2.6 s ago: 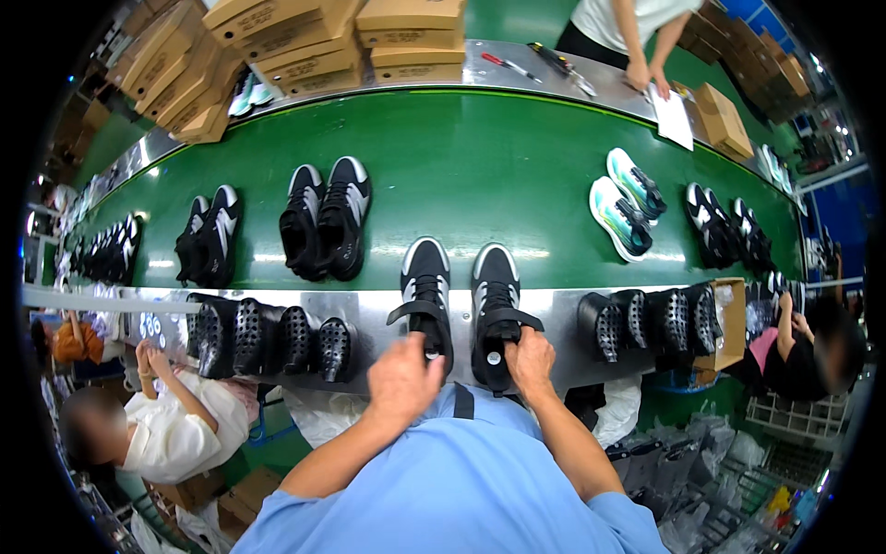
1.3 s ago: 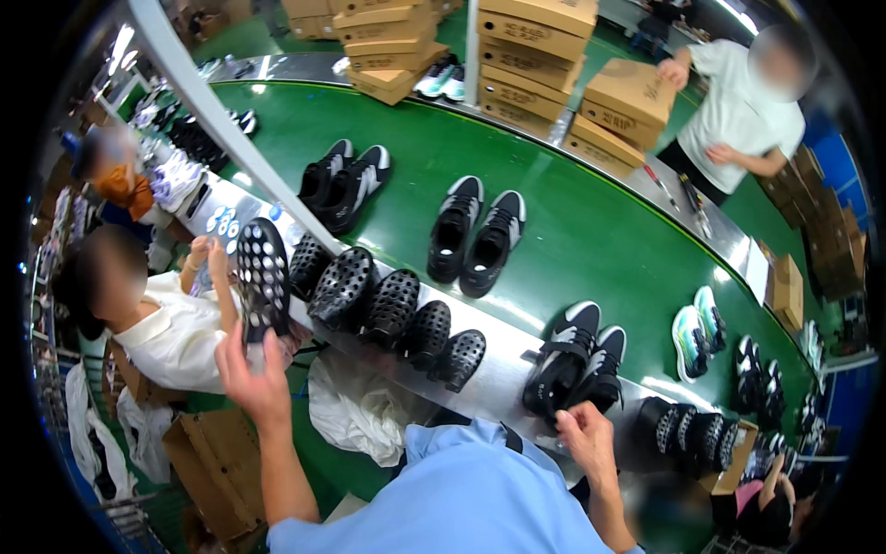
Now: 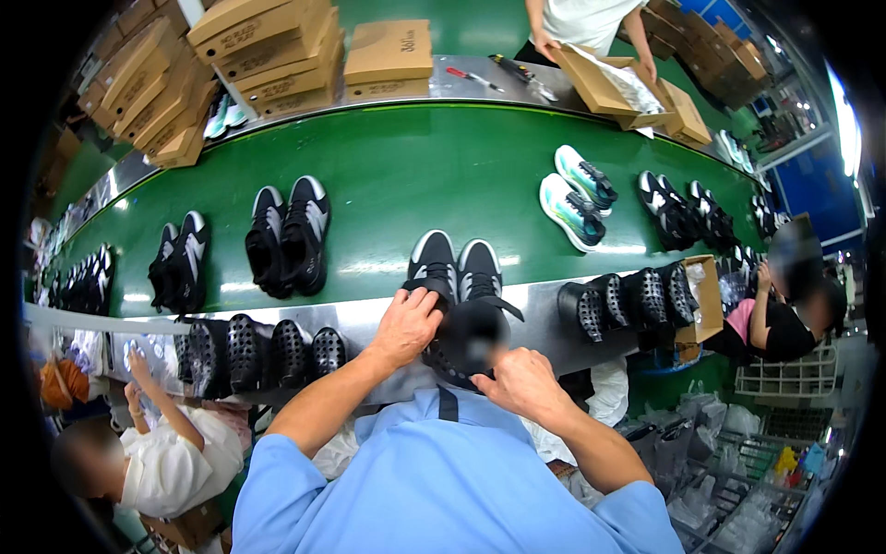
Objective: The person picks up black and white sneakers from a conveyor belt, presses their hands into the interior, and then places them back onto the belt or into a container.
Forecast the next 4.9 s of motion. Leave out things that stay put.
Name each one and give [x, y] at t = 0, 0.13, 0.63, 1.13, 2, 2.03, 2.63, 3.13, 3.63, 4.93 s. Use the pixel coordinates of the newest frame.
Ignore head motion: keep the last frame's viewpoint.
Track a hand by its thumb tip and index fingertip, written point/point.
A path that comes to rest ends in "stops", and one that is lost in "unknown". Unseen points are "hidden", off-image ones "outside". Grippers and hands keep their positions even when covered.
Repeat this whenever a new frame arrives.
black and white strap sneaker: [432, 277] [431, 275] [420, 289] [422, 297] [423, 293] [423, 292] [436, 297] [457, 366] [462, 374] [405, 303]
left hand: [432, 330]/[435, 316] [435, 324]/[436, 311] [428, 323]/[429, 311] [416, 337]/[400, 316] [418, 338]/[419, 325] [418, 339]/[418, 324] [373, 339]/[380, 294] [400, 343]/[434, 309] [407, 346]/[443, 312] [410, 367]/[404, 356]
right hand: [480, 379]/[501, 372] [482, 372]/[500, 364] [435, 344]/[438, 333] [438, 335]/[456, 325] [427, 344]/[440, 351] [426, 344]/[439, 352] [476, 327]/[477, 319] [459, 344]/[464, 347] [442, 342]/[449, 343] [494, 344]/[505, 339]

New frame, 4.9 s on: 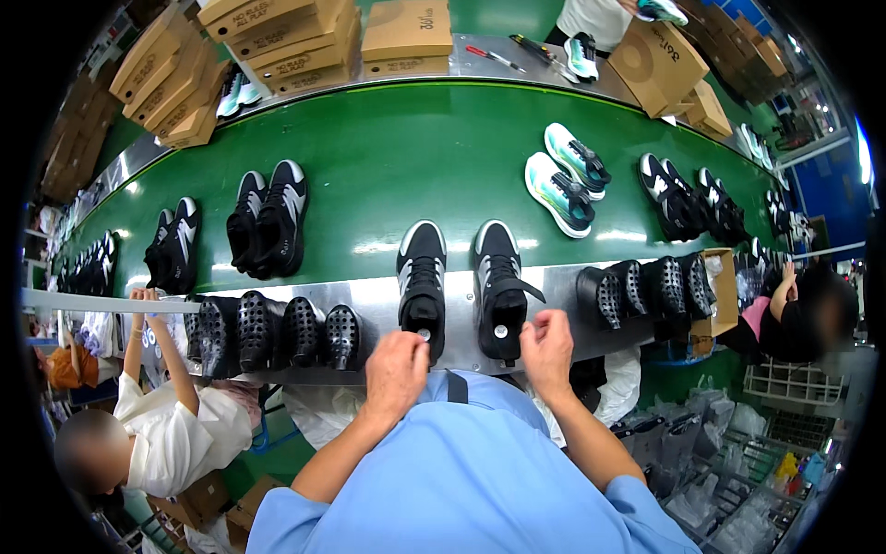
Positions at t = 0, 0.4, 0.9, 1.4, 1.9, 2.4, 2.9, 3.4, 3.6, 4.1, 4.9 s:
black and white strap sneaker: [421, 287] [421, 287] [421, 287] [421, 287] [421, 287] [421, 287] [421, 287] [434, 282] [420, 283] [394, 250] [341, 217]
black and white strap sneaker: [498, 289] [520, 279] [521, 280] [509, 292] [496, 293] [498, 294] [495, 297] [482, 285] [471, 281] [450, 260] [390, 216]
white and teal sneaker: [576, 159] [576, 159] [576, 159] [576, 159] [576, 159] [576, 159] [576, 159] [576, 159] [576, 159] [576, 159] [579, 178]
left hand: [428, 347]/[421, 336] [494, 315]/[472, 322] [483, 316]/[463, 325] [464, 320]/[466, 331] [461, 323]/[462, 335] [467, 337]/[451, 325] [453, 352]/[446, 343] [448, 367]/[463, 349] [453, 371]/[464, 345] [423, 321]/[413, 301] [450, 290]/[449, 278]
right hand: [514, 326]/[525, 322] [468, 326]/[471, 334] [473, 333]/[473, 335] [496, 306]/[493, 318] [484, 324]/[484, 330] [498, 337]/[511, 325] [497, 333]/[503, 325] [483, 326]/[496, 324] [487, 323]/[493, 322] [584, 215]/[588, 192] [546, 237]/[549, 215]

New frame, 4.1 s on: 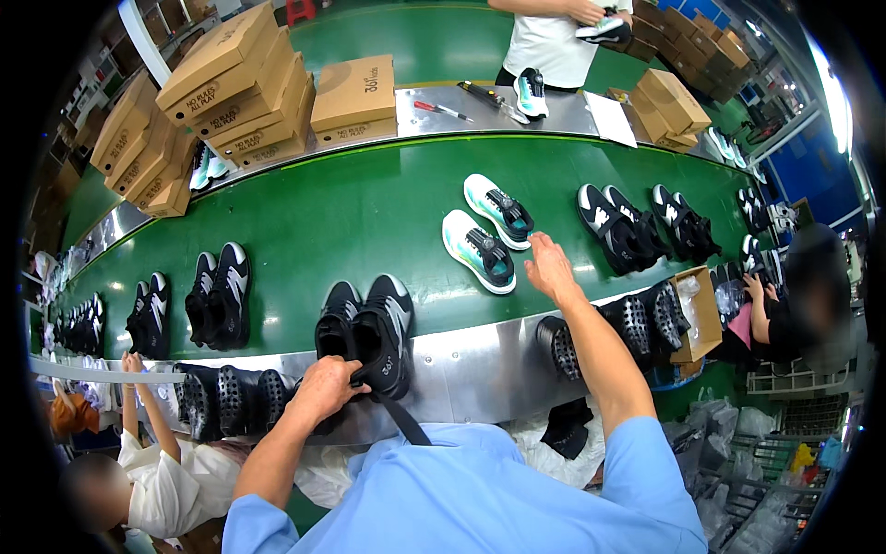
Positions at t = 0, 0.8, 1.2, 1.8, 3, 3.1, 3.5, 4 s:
black and white strap sneaker: [336, 325] [290, 297] [290, 297] [290, 297] [271, 292] [272, 288] [258, 280] [244, 290]
black and white strap sneaker: [385, 332] [336, 291] [336, 291] [336, 291] [315, 292] [317, 289] [301, 270] [283, 286]
white and teal sneaker: [479, 252] [467, 250] [416, 296] [407, 313] [359, 273] [359, 273] [359, 273] [346, 274]
white and teal sneaker: [498, 211] [504, 235] [459, 288] [449, 311] [400, 268] [400, 268] [400, 268] [387, 270]
left hand: [367, 390]/[357, 372] [389, 360]/[388, 348] [421, 324]/[410, 309] [420, 358]/[416, 336] [320, 350]/[308, 332] [315, 338]/[303, 329] [318, 336]/[307, 319] [385, 310]/[371, 300]
right hand: [528, 264]/[530, 239] [491, 293]/[492, 270] [443, 342]/[448, 326] [470, 352]/[484, 327] [469, 377]/[472, 369] [467, 376]/[469, 370] [473, 381]/[475, 376] [468, 392]/[473, 384]

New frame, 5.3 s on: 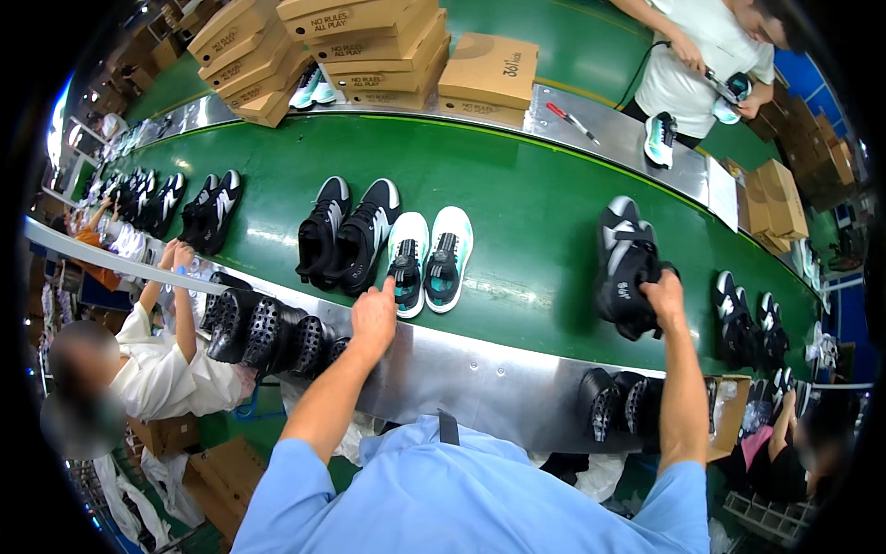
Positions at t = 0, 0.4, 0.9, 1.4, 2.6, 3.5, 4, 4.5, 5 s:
black and white strap sneaker: [622, 273] [512, 332] [458, 347] [453, 340] [457, 343] [451, 349] [451, 349] [444, 360] [464, 346]
black and white strap sneaker: [648, 277] [555, 337] [506, 364] [508, 357] [510, 375] [509, 370] [510, 361] [502, 362] [519, 365]
black perforated shoe insert: hidden hidden hidden [708, 419] [706, 410] [508, 424] hidden hidden hidden
left hand: [394, 309]/[390, 285] [424, 329]/[421, 302] [485, 402]/[487, 383] [494, 380]/[495, 374] [483, 388]/[494, 381] [506, 397]/[512, 390] [500, 398]/[512, 347] [438, 396]/[432, 366] [235, 346]/[233, 346]
right hand: [645, 288]/[657, 281] [540, 371]/[560, 363] [507, 402]/[532, 387] [499, 386]/[515, 374] [699, 422]/[711, 428] [510, 432]/[527, 439] [515, 397]/[532, 393] [510, 391]/[523, 392] [508, 415]/[521, 426]

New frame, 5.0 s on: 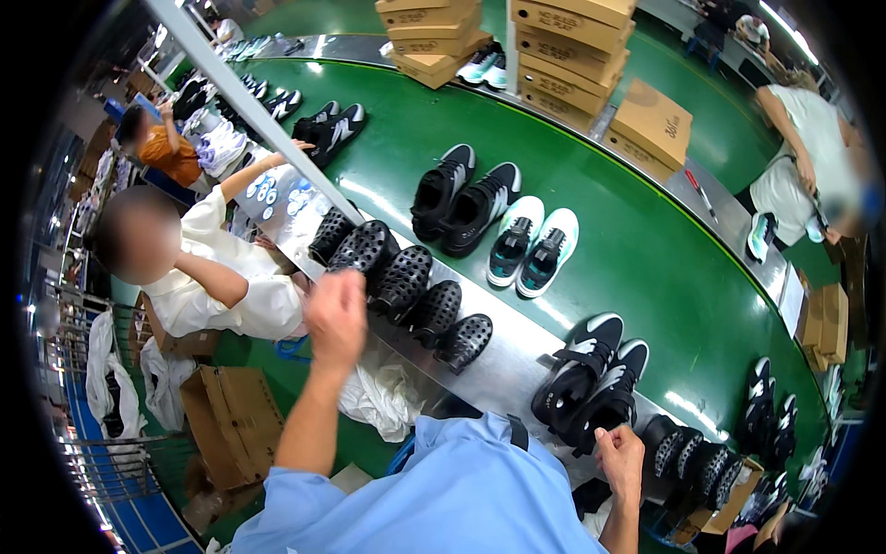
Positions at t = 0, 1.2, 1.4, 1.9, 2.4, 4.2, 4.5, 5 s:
black and white strap sneaker: [576, 368] [576, 368] [576, 368] [593, 352] [574, 348] [566, 355] [592, 356] [576, 416]
black perforated shoe insert: hidden [551, 408] [556, 416] [573, 433] hidden hidden hidden hidden
left hand: [365, 285]/[360, 285] [576, 386]/[587, 361] [576, 384]/[578, 368] [564, 389]/[570, 379] [565, 375]/[572, 365] [535, 377]/[527, 343] [531, 362]/[550, 328] [530, 380]/[575, 366]
right hand: [598, 431]/[604, 444] [551, 420]/[562, 405] [547, 445]/[586, 438] [574, 458]/[591, 459] [545, 395]/[565, 392] [548, 389]/[553, 397] [604, 406]/[603, 408] [602, 410]/[600, 410]

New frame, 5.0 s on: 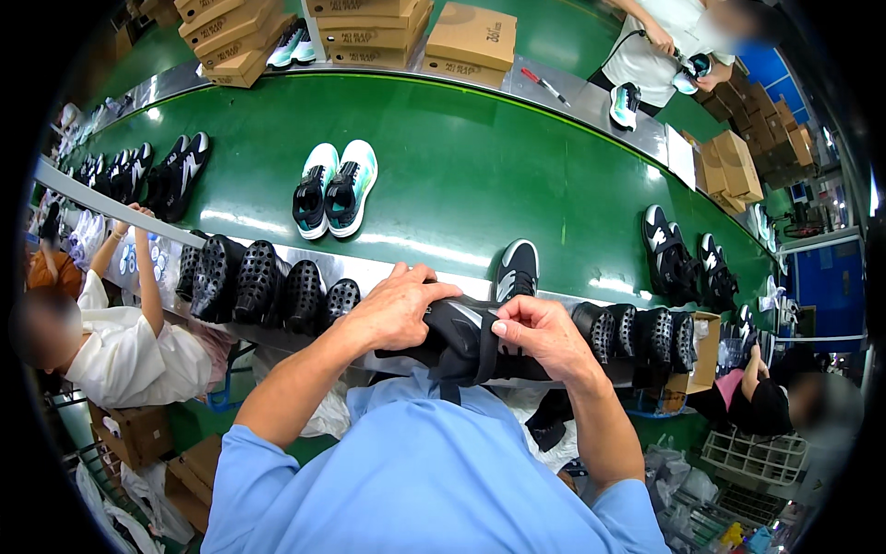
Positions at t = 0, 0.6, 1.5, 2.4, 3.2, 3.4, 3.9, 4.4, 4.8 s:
black and white strap sneaker: [473, 341] [467, 363] [436, 301] [429, 277] stops
black and white strap sneaker: [518, 278] [518, 278] [518, 278] [506, 298] [499, 297] [498, 297] [497, 296] stops
left hand: [412, 323]/[454, 291] [411, 329]/[458, 309] [409, 354]/[407, 311] [494, 331]/[479, 328] [475, 311]/[467, 321] [473, 315]/[465, 324] [473, 317]/[465, 326] [478, 323]/[477, 313] [441, 353]/[441, 337]
right hand: [494, 324]/[495, 325] [472, 333]/[476, 339] [515, 298]/[518, 297] [466, 333]/[466, 345] [517, 324]/[504, 330] [511, 310]/[502, 319] [493, 324]/[485, 334] [494, 341]/[505, 335] [497, 336]/[503, 329]

